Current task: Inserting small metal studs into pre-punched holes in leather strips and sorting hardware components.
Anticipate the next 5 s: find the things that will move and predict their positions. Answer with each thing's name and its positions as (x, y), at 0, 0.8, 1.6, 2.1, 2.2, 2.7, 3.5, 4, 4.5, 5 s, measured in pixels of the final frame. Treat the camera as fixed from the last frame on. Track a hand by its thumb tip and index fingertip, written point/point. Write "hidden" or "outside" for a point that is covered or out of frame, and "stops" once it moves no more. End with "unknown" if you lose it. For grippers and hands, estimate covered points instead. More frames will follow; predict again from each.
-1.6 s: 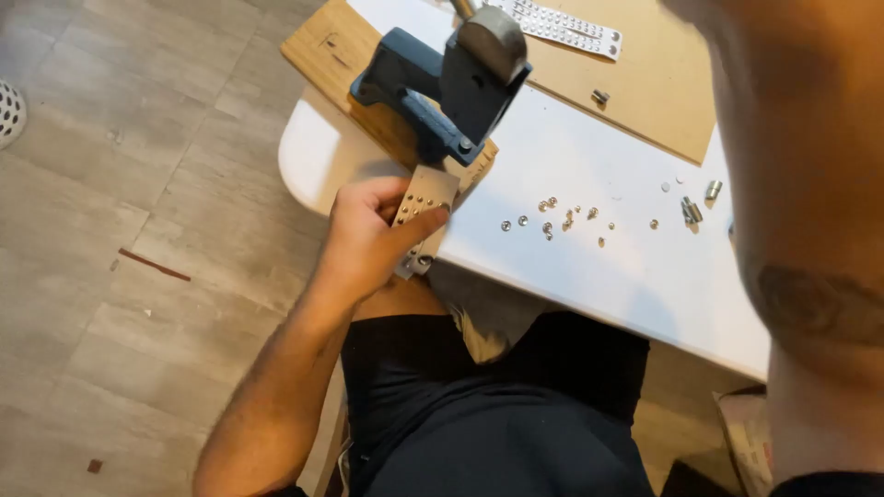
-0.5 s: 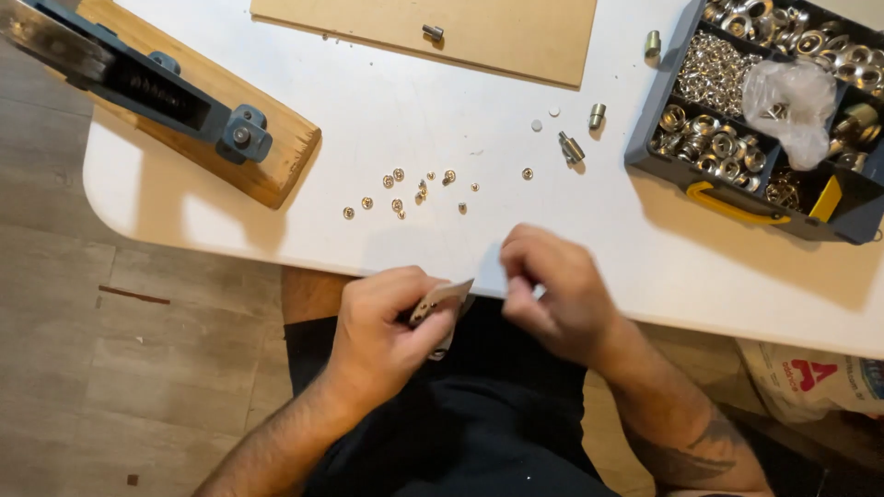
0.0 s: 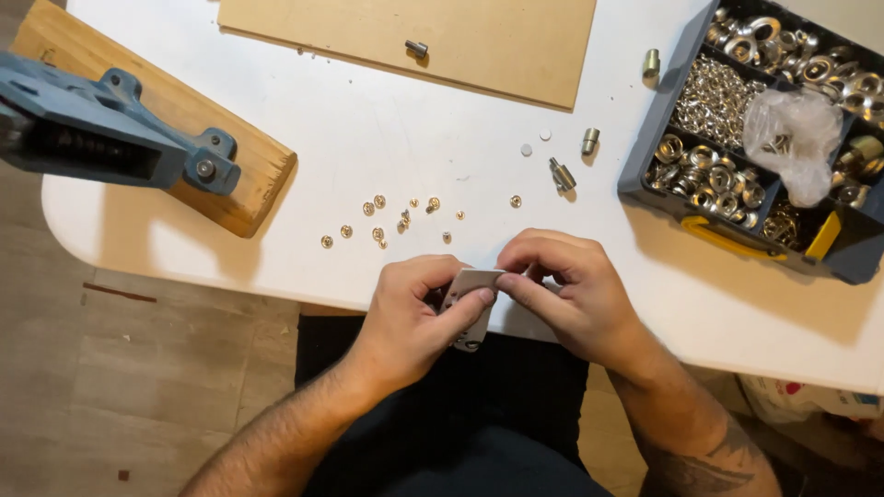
white studded leather strip: (470, 306) (414, 331) (357, 361) (390, 321) (430, 288) (506, 264) (528, 266) (509, 274) (506, 274) (498, 267)
small metal stud post: hidden hidden (394, 225) (495, 240) (546, 246) (581, 280) (670, 280) (624, 292) (614, 272) (601, 263)
left hand: (481, 293)/(468, 304) (402, 307)/(413, 333) (338, 340)/(366, 350) (354, 263)/(402, 271) (388, 209)/(437, 238) (472, 211)/(458, 140) (428, 275)/(462, 236) (543, 269)/(554, 264) (589, 252)/(585, 261) (601, 254)/(594, 257)
right hand: (499, 274)/(491, 269) (433, 208)/(427, 195) (398, 224)/(400, 220) (501, 233)/(498, 234) (558, 239)/(549, 240) (577, 280)/(583, 288) (652, 277)/(674, 277) (624, 289)/(624, 288) (618, 274)/(615, 275) (601, 266)/(627, 261)

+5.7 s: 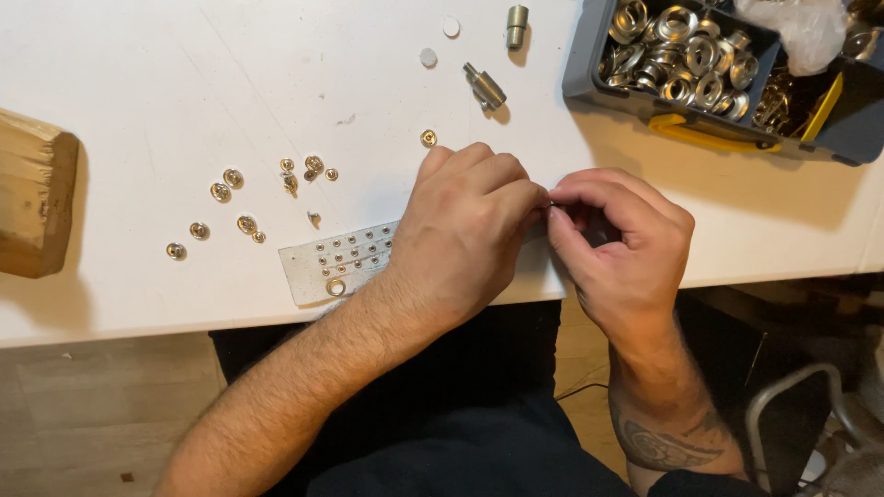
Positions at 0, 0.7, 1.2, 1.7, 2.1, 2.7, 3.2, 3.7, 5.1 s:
white studded leather strip: (407, 248) (406, 244) (415, 246) (414, 247) (410, 246) (410, 245) (402, 277) outside (192, 69)
small metal stud post: (550, 203) (553, 196) (553, 207) (549, 201) (548, 193) (555, 197) (488, 306) outside hidden
left hand: (538, 202)/(532, 209) (537, 201)/(527, 205) (539, 192)/(534, 196) (539, 196)/(530, 198) (528, 197)/(526, 204) (531, 192)/(535, 193) (547, 259)/(527, 273) outside/(346, 496) (326, 82)/(313, 118)
right hand: (556, 202)/(552, 199) (557, 195)/(549, 185) (559, 204)/(561, 203) (555, 194)/(567, 196) (550, 192)/(551, 188) (549, 205)/(557, 180) (577, 233)/(583, 230) (381, 249)/(388, 238) (416, 39)/(422, 55)

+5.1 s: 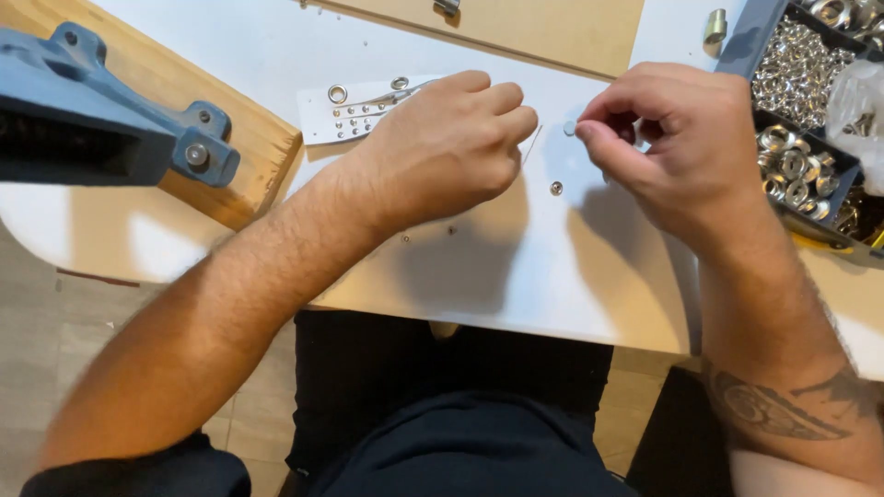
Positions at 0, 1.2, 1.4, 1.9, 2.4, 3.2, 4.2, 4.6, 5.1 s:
white studded leather strip: (414, 110) (397, 105) (399, 102) (397, 110) (398, 110) (403, 110) (396, 99) stops
small round metal stud cap: hidden (516, 150) (514, 151) (527, 137) (534, 143) (545, 136) stops
small silver stud: (452, 231) (452, 231) (452, 231) (452, 231) (452, 231) (447, 227) (585, 144) (557, 165) (533, 131)
left hand: (497, 135)/(478, 159) (485, 138)/(454, 155) (490, 138)/(461, 155) (479, 134)/(447, 155) (474, 145)/(452, 153) (462, 133)/(435, 140) (475, 102)/(456, 138) (502, 134)/(476, 154) (517, 100)/(500, 114)
right hand: (581, 118)/(584, 130) (529, 145)/(530, 140) (519, 141)/(520, 144) (554, 122)/(545, 120) (541, 133)/(538, 136) (450, 220)/(451, 213) (578, 124)/(567, 140) (550, 151)/(562, 152) (533, 119)/(538, 115)

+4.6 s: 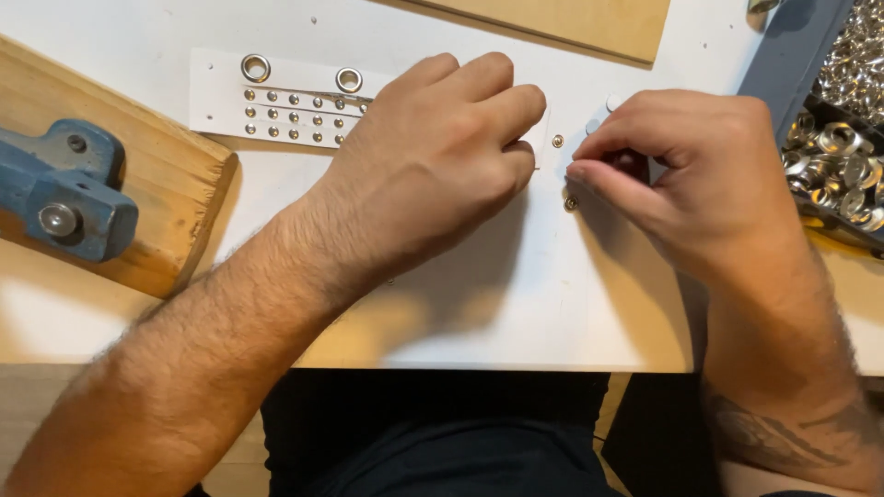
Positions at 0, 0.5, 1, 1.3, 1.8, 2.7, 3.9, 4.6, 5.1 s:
white studded leather strip: (365, 113) (368, 112) (375, 107) (376, 101) (363, 98) (376, 109) (349, 77) (344, 81) (342, 81)
small silver stud: (570, 174) (546, 136) (558, 155) (546, 124) (532, 136) hidden (564, 90) stops
left hand: (508, 144)/(476, 172) (536, 106)/(511, 126) (548, 103)/(521, 143) (541, 93)/(500, 126) (515, 120)/(492, 140) (534, 121)/(504, 155) (457, 100)/(435, 113) (455, 102)/(433, 118) (454, 104)/(431, 119)
right hand: (567, 161)/(584, 163) (551, 126)/(558, 121) (559, 144)/(558, 145) (586, 99)/(567, 106) (530, 120)/(540, 131) (553, 158)/(558, 145) (571, 52)/(568, 40) outside (578, 6)/(576, 35)

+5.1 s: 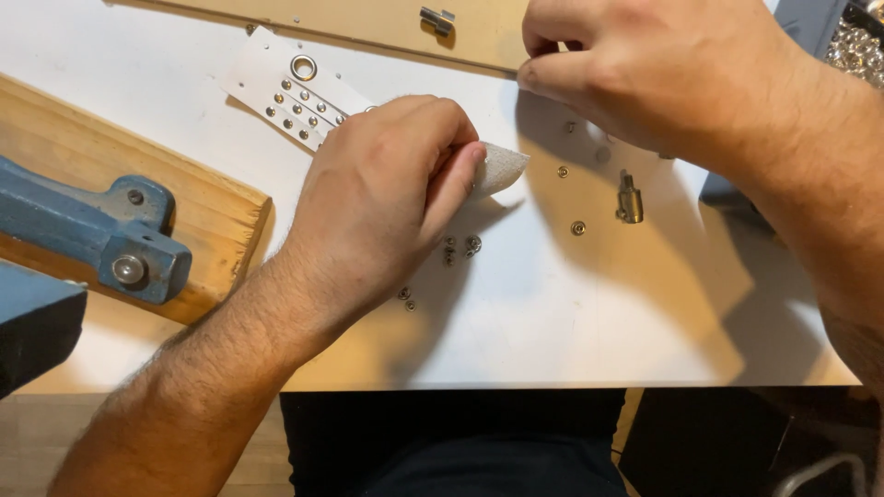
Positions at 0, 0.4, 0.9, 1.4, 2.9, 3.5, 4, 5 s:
white studded leather strip: (370, 133) (376, 134) (377, 137) (380, 140) (384, 151) (379, 155) (374, 146) (376, 147)
small metal stud post: (522, 79) (518, 168) (510, 167) (511, 160) hidden (529, 203) hidden hidden
small round metal stud cap: (562, 171) hidden hidden hidden (559, 181) (535, 198) (517, 196) hidden
left hand: (470, 148)/(450, 162) (485, 148)/(469, 171) (502, 153)/(478, 171) (499, 155)/(466, 182) (523, 199)/(487, 250) (498, 205)/(477, 213) (497, 177)/(479, 189) (461, 151)/(445, 170)
right hand: (580, 49)/(579, 76) (517, 160)/(525, 159) (513, 164)/(519, 166) (521, 160)/(521, 156) (585, 182)/(603, 193) (537, 184)/(548, 185) (525, 188)/(547, 194) (484, 245)/(485, 236)

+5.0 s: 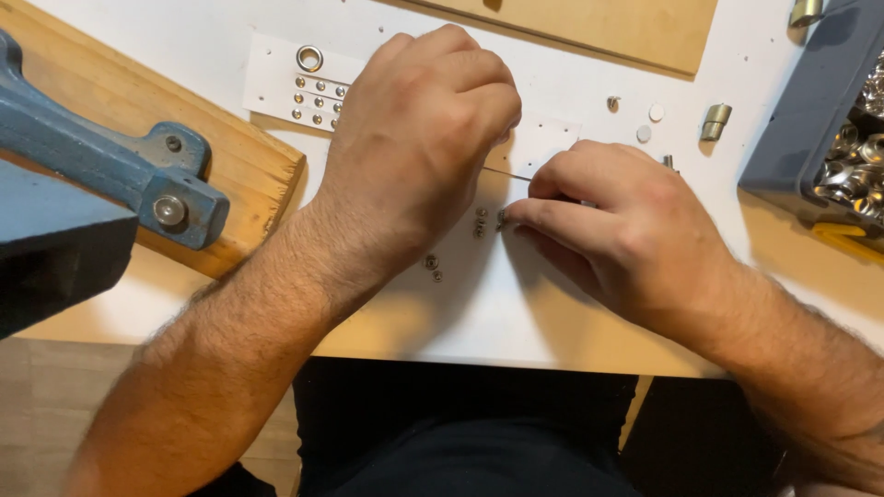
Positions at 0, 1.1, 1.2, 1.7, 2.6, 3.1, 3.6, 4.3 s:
white studded leather strip: (412, 110) (411, 106) (411, 105) (415, 109) (450, 88) (452, 94) (459, 88) (452, 90)
small silver stud: (501, 218) (498, 215) (567, 189) (629, 160) (587, 129) (586, 126) (582, 132) (582, 133)
left hand: (497, 120)/(481, 137) (492, 103)/(471, 115) (502, 113)/(481, 123) (551, 143)/(545, 148) (588, 118)/(587, 93) (590, 121)/(595, 112) (603, 113)/(603, 113) (589, 106)/(590, 117)
right hand: (515, 216)/(517, 207) (511, 209)/(517, 200) (565, 185)/(578, 185) (614, 161)/(633, 149) (593, 125)/(594, 126) (586, 118)/(597, 128) (584, 119)/(586, 114) (580, 127)/(586, 133)

